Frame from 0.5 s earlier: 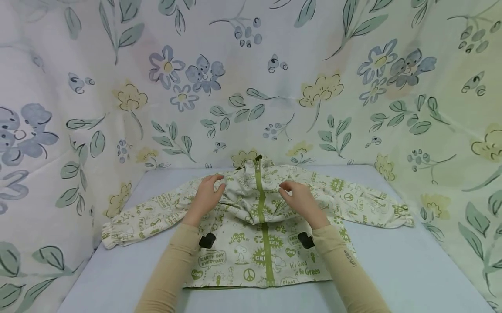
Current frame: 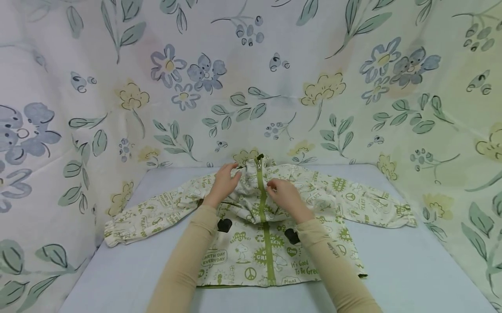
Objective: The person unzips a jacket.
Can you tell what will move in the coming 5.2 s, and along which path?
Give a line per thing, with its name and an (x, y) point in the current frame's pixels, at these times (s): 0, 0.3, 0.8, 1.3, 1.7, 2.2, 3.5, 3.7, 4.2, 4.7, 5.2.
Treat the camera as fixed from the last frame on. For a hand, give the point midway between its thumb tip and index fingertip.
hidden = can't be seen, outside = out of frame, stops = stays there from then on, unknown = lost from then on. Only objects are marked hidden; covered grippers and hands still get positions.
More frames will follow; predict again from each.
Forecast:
left hand: (240, 168) (247, 158) (259, 163) (257, 166) (258, 169) (259, 170) (255, 164) (253, 163) (251, 162) (248, 160) (244, 158)
right hand: (266, 188) (262, 189) (263, 189) (260, 183) (259, 180) (260, 179) (261, 186) (260, 186) stops

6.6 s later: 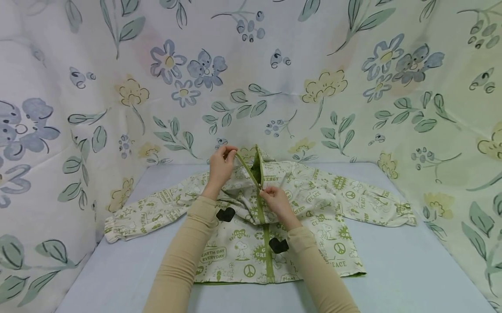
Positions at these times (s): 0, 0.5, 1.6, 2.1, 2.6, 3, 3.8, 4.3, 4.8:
left hand: (235, 151) (231, 150) (219, 149) (244, 154) (259, 180) (258, 178) (254, 174) stops

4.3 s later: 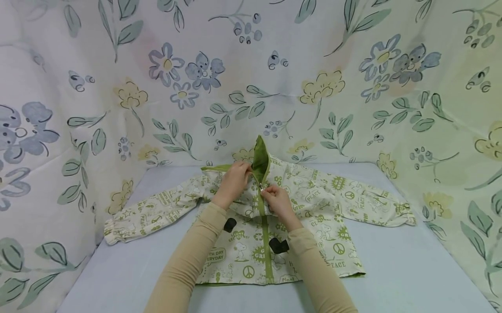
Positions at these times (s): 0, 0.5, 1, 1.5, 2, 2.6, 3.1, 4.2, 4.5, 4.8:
left hand: (251, 174) (251, 174) (250, 174) (249, 174) (249, 172) (248, 172) (246, 171) (242, 167) stops

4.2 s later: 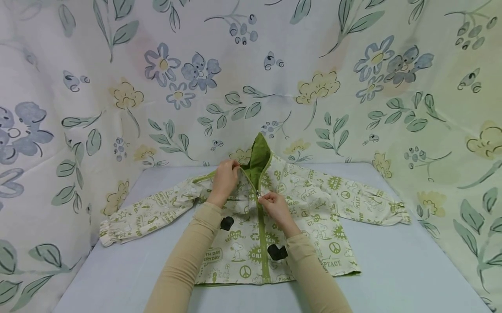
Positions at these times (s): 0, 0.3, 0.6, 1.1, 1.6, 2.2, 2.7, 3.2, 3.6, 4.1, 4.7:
left hand: (239, 167) (238, 166) (237, 165) (235, 163) (234, 164) (231, 163) (231, 163) (228, 162) (228, 162) (225, 159) (224, 158)
right hand: (258, 201) (259, 201) (260, 202) (260, 204) (261, 208) (262, 210) (262, 214) (263, 216) (263, 221) (263, 223) (263, 227)

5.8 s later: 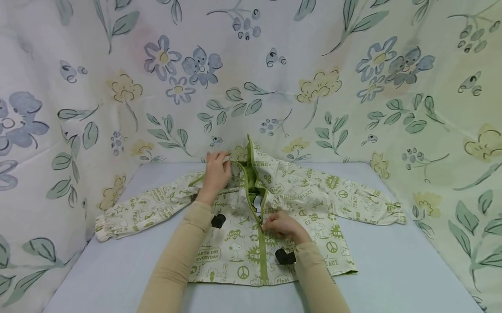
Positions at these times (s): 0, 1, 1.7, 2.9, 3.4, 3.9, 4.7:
left hand: (229, 158) (254, 208) (254, 199) (252, 194) stops
right hand: (264, 231) (264, 218) (262, 215) (262, 224) (265, 225) (262, 232) (261, 238)

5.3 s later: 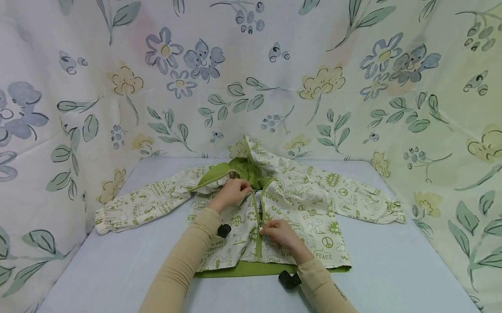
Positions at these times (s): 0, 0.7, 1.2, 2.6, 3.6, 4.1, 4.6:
left hand: (251, 191) (251, 190) (250, 188) (248, 185) (246, 183) (243, 179) (243, 180)
right hand: (260, 236) (261, 242) (260, 247) (261, 260) (262, 267) (265, 270) (266, 270)

